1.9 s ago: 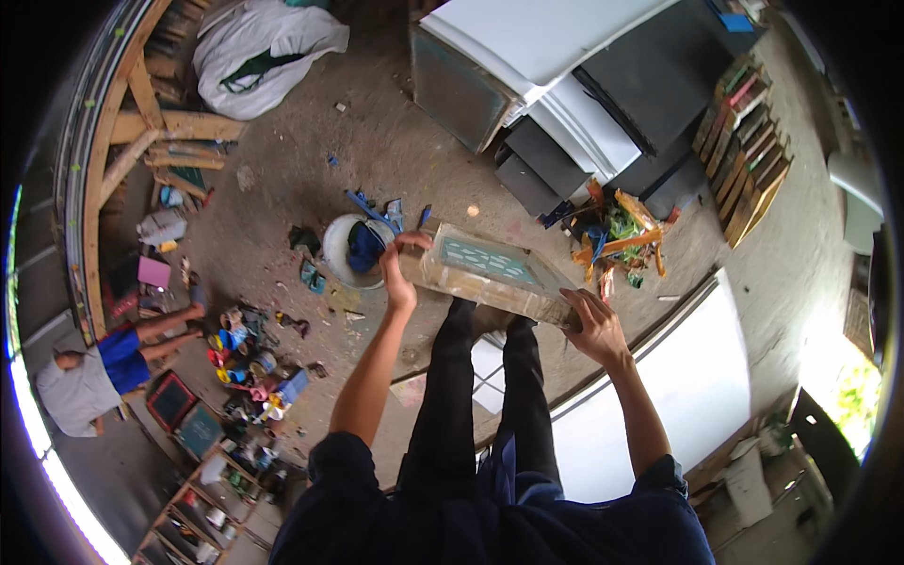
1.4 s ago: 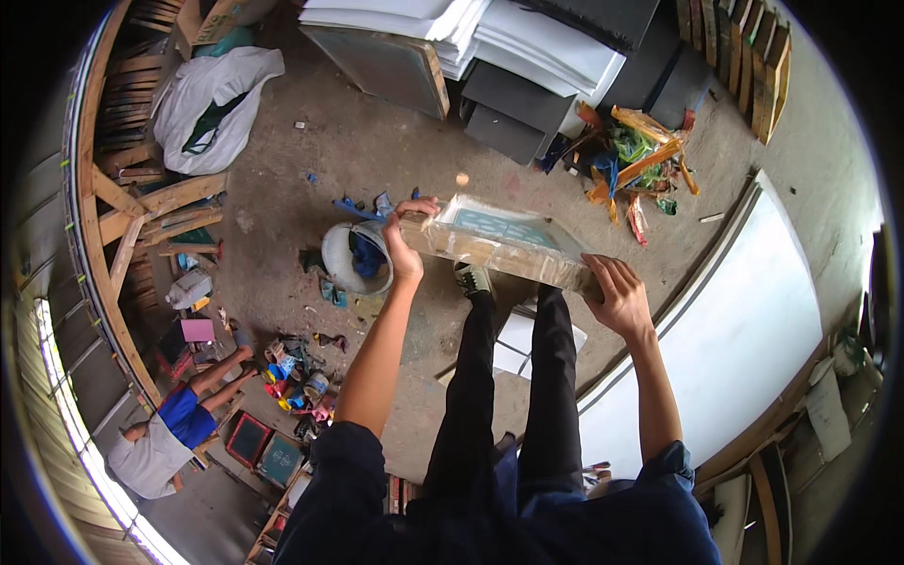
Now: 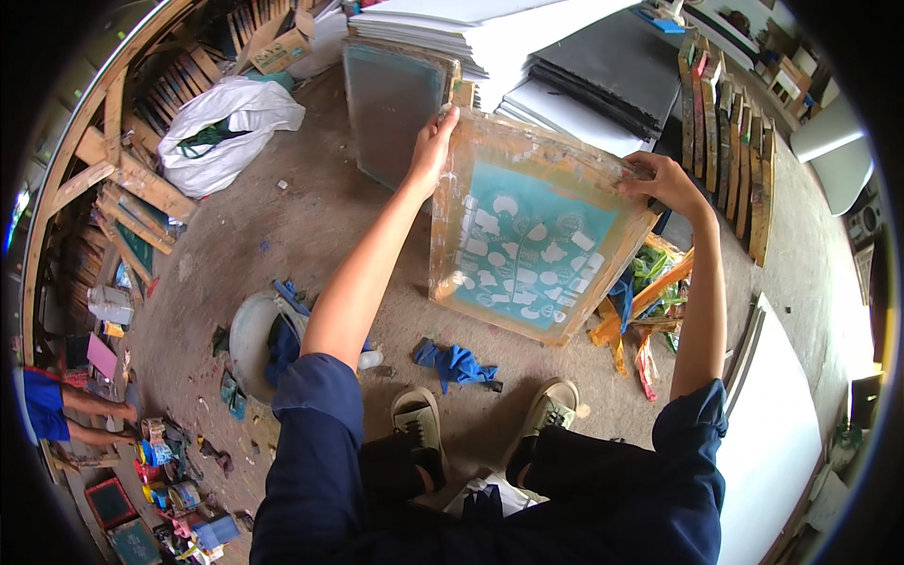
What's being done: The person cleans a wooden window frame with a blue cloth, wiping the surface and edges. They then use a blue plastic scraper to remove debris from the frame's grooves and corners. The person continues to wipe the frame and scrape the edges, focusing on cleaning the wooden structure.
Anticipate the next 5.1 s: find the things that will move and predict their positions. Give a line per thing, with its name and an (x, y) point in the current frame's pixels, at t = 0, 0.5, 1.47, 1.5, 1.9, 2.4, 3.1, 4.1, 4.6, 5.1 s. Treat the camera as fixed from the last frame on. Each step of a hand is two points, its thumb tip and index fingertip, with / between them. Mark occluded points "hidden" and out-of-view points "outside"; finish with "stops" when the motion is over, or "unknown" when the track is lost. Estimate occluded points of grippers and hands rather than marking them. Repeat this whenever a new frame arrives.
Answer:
wooden frame with blue mesh screen: (534, 233) (516, 294) (501, 322) (497, 323) (505, 294) (465, 342) (492, 334) (478, 292) (458, 304) (472, 274)
left hand: (456, 106)/(458, 113) (436, 166)/(398, 147) (399, 198)/(375, 174) (389, 199)/(368, 175) (441, 369)/(433, 247) (448, 295)/(391, 232) (431, 253)/(406, 207) (388, 218)/(370, 171) (374, 224)/(364, 192) (380, 200)/(360, 170)
right hand: (624, 187)/(627, 166) (607, 250)/(615, 193) (542, 267)/(565, 238) (541, 261)/(562, 233) (577, 148)/(559, 141) (569, 126)/(558, 102) (573, 216)/(585, 137) (523, 193)/(491, 161) (507, 208)/(473, 170) (501, 201)/(485, 145)

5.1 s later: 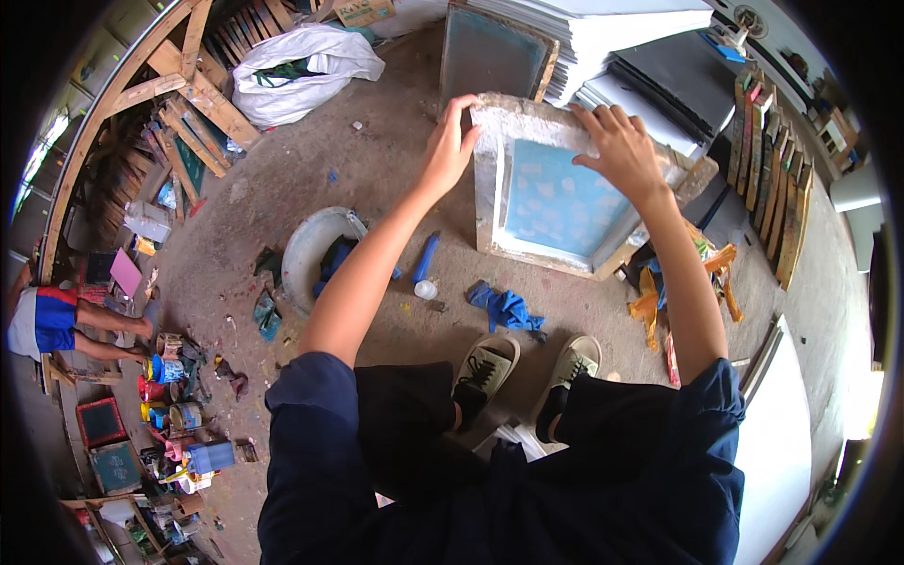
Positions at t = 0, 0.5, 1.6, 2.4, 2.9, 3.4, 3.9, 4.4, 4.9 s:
small blue cloth: (510, 309) (510, 309) (510, 309) (510, 309) (497, 301) (568, 236) (540, 236) (588, 211) (611, 169)
larger blue cloth: (497, 305) (497, 305) (497, 305) (497, 305) (487, 308) (562, 257) (511, 247) (468, 318) (468, 318)
left hand: (484, 129)/(474, 100) (492, 140)/(468, 104) (505, 209)/(486, 178) (500, 228)/(488, 197) (474, 237)/(470, 219) (558, 247)/(552, 210) (519, 237)/(531, 221) (487, 234)/(485, 218) (498, 219)/(488, 200)
right hand: (584, 152)/(580, 104) (644, 152)/(641, 118) (628, 206)/(649, 198) (566, 259)/(557, 240) (515, 302)/(507, 296) (576, 231)/(573, 216) (558, 239)/(550, 223) (598, 204)/(594, 194) (606, 188)/(615, 169)

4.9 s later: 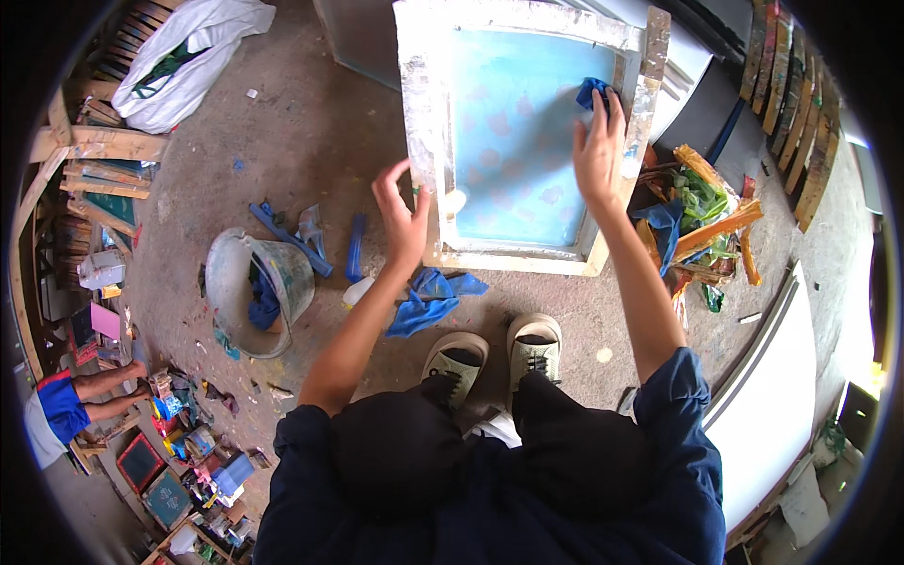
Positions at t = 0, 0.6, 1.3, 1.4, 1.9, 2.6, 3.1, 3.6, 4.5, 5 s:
wooden frame with blue mesh screen: (530, 138) (528, 129) (516, 134) (520, 136) (523, 127) (520, 126) (522, 122) (519, 122) stops
small blue cloth: (590, 93) (504, 84) (505, 73) (525, 85) (492, 74) (469, 81) (482, 51) (478, 187) (498, 107) (452, 142)
left hand: (428, 189)/(409, 166) (447, 180)/(405, 150) (442, 180)/(403, 154) (440, 180)/(402, 154) (421, 173)/(406, 148) (427, 175)/(416, 145) (427, 176)/(420, 147) (428, 173)/(419, 147) (428, 171)/(413, 146) (438, 177)/(415, 146)
right hand: (584, 120)/(597, 93) (463, 115)/(468, 77) (489, 103)/(511, 66) (497, 116)/(518, 80) (467, 103)/(480, 68) (462, 111)/(453, 81) (462, 78)/(454, 53) (480, 218)/(461, 196) (481, 149)/(502, 109) (459, 182)/(463, 139)

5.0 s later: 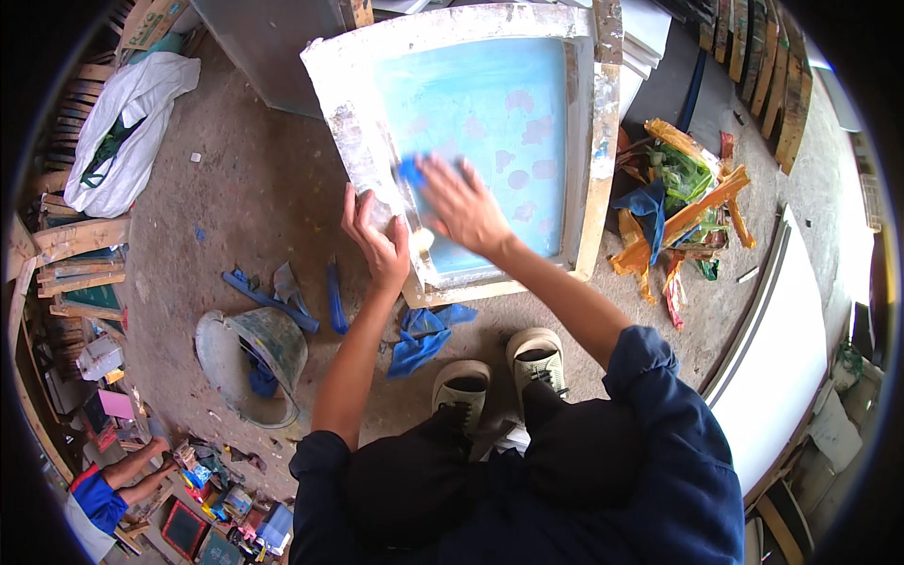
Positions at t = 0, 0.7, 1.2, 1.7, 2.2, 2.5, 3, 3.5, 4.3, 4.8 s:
small blue cloth: (412, 171) (467, 210) (576, 106) (564, 247) (489, 263) (555, 243) (554, 253) (442, 275) (462, 267) (516, 319)
left hand: (405, 214)/(373, 189) (405, 216)/(376, 188) (408, 215)/(380, 190) (406, 213)/(379, 189) (411, 218)/(383, 196) (409, 216)/(383, 198) (412, 216)/(386, 199) (417, 245)/(381, 214) (423, 286)/(391, 252) (410, 288)/(388, 245)
right hand: (429, 211)/(423, 165) (473, 242)/(467, 199) (577, 152)/(577, 114) (566, 275)/(566, 252) (508, 294)/(491, 275) (577, 247)/(572, 237) (573, 259)/(569, 252) (461, 278)/(450, 275) (486, 271)/(476, 268) (529, 308)/(518, 307)

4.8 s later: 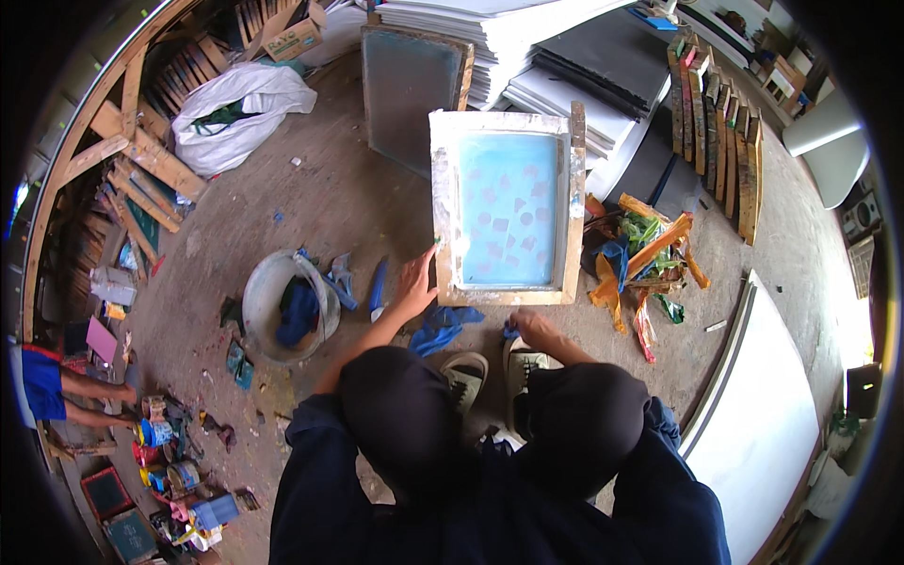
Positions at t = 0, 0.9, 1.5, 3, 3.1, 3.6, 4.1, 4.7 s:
small blue cloth: (510, 332) (489, 332) (530, 311) stops
left hand: (436, 291)/(432, 248) (458, 305)/(462, 294) (448, 292)/(451, 257) (443, 305)/(432, 264) (442, 305)/(431, 265) (443, 189)/(415, 152) (450, 169)/(424, 134) (452, 162)/(448, 149)
right hand: (520, 323)/(512, 322) (505, 334)/(499, 325) (492, 304)/(494, 294) (458, 301)/(458, 292) (458, 301)/(457, 292) (462, 288)/(462, 284) (465, 293)/(463, 291) (468, 296)/(465, 292)

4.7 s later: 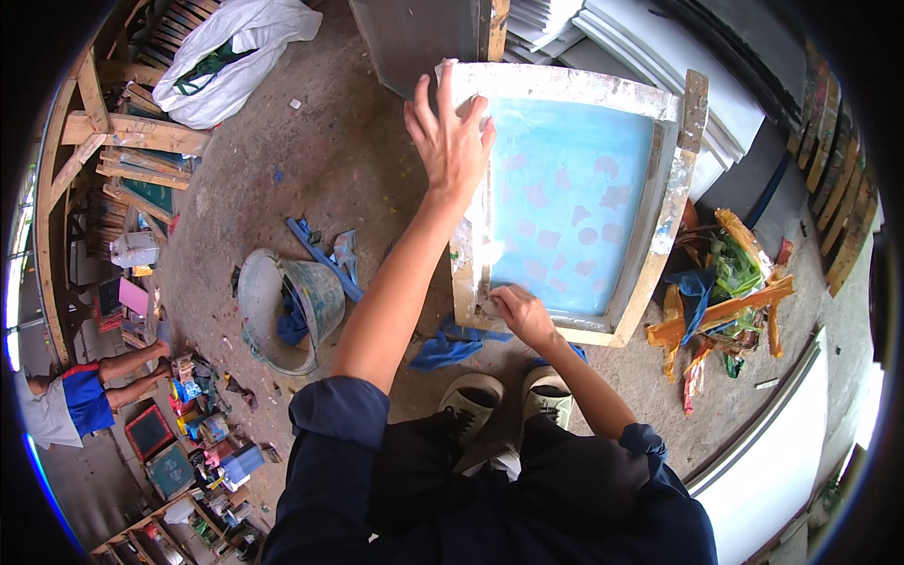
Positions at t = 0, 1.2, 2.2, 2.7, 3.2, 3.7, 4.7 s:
left hand: (487, 122)/(479, 105) (503, 135)/(501, 115) (641, 177)/(639, 144) (644, 180)/(641, 153) (647, 159)/(638, 150) (644, 152)/(636, 144) (645, 175)/(641, 150)
right hand: (498, 302)/(496, 296) (654, 212)/(693, 200) (650, 212)/(679, 203) stops

